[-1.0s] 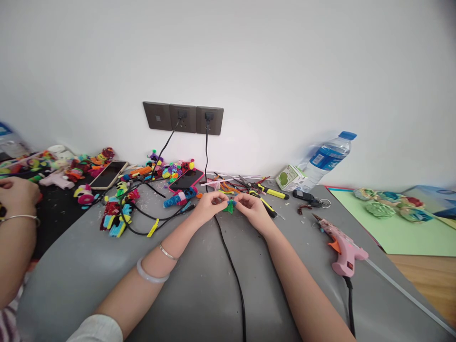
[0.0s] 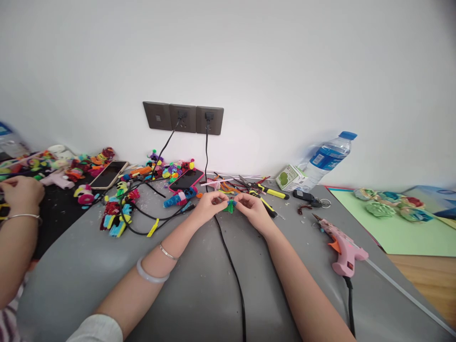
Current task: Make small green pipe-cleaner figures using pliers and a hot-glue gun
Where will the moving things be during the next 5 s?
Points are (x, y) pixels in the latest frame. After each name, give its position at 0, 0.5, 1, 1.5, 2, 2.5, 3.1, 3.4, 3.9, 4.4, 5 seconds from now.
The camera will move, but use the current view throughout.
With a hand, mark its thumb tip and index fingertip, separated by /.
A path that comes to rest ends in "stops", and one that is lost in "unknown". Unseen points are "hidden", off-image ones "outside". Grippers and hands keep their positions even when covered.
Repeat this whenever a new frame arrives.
small green pipe-cleaner figure: (231, 205) (231, 205) (231, 204) (238, 205) (237, 209) (236, 209) (234, 208) (233, 212) (233, 214) (232, 215) (235, 204)
left hand: (230, 203)/(228, 204) (230, 203)/(228, 204) (231, 201)/(228, 202) (235, 202)/(236, 207) (238, 210)/(236, 214) (237, 209)/(234, 213) (235, 207)/(234, 210) (235, 211)/(235, 215) (237, 213)/(233, 218) (237, 214)/(233, 218) (231, 197)/(234, 202)
right hand: (231, 203)/(234, 205) (231, 203)/(234, 205) (232, 201)/(235, 203) (239, 200)/(239, 204) (238, 203)/(238, 207) (238, 204)/(237, 207) (239, 203)/(234, 202) (237, 209)/(231, 205) (237, 211)/(231, 207) (236, 212)/(232, 208) (239, 203)/(239, 203)

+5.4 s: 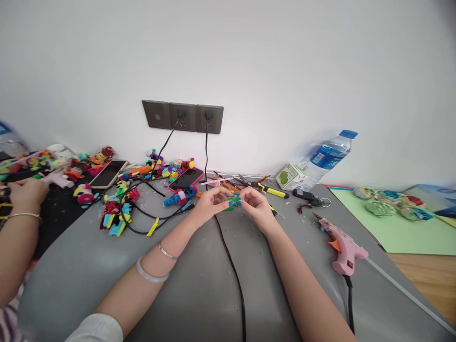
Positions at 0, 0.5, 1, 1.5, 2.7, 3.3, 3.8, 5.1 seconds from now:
small green pipe-cleaner figure: (234, 199) (233, 200) (234, 200) (234, 201) (235, 197) (234, 198) (231, 198) (222, 197)
pink hot-glue gun: (346, 248) (346, 248) (346, 248) (346, 248) (346, 248) (346, 248) (346, 248) (328, 217)
right hand: (237, 200)/(240, 200) (236, 202)/(239, 199) (237, 200)/(239, 200) (236, 201)/(238, 201) (239, 198)/(240, 197) (238, 199)/(239, 198) (235, 203)/(237, 192) (303, 228)/(303, 224)

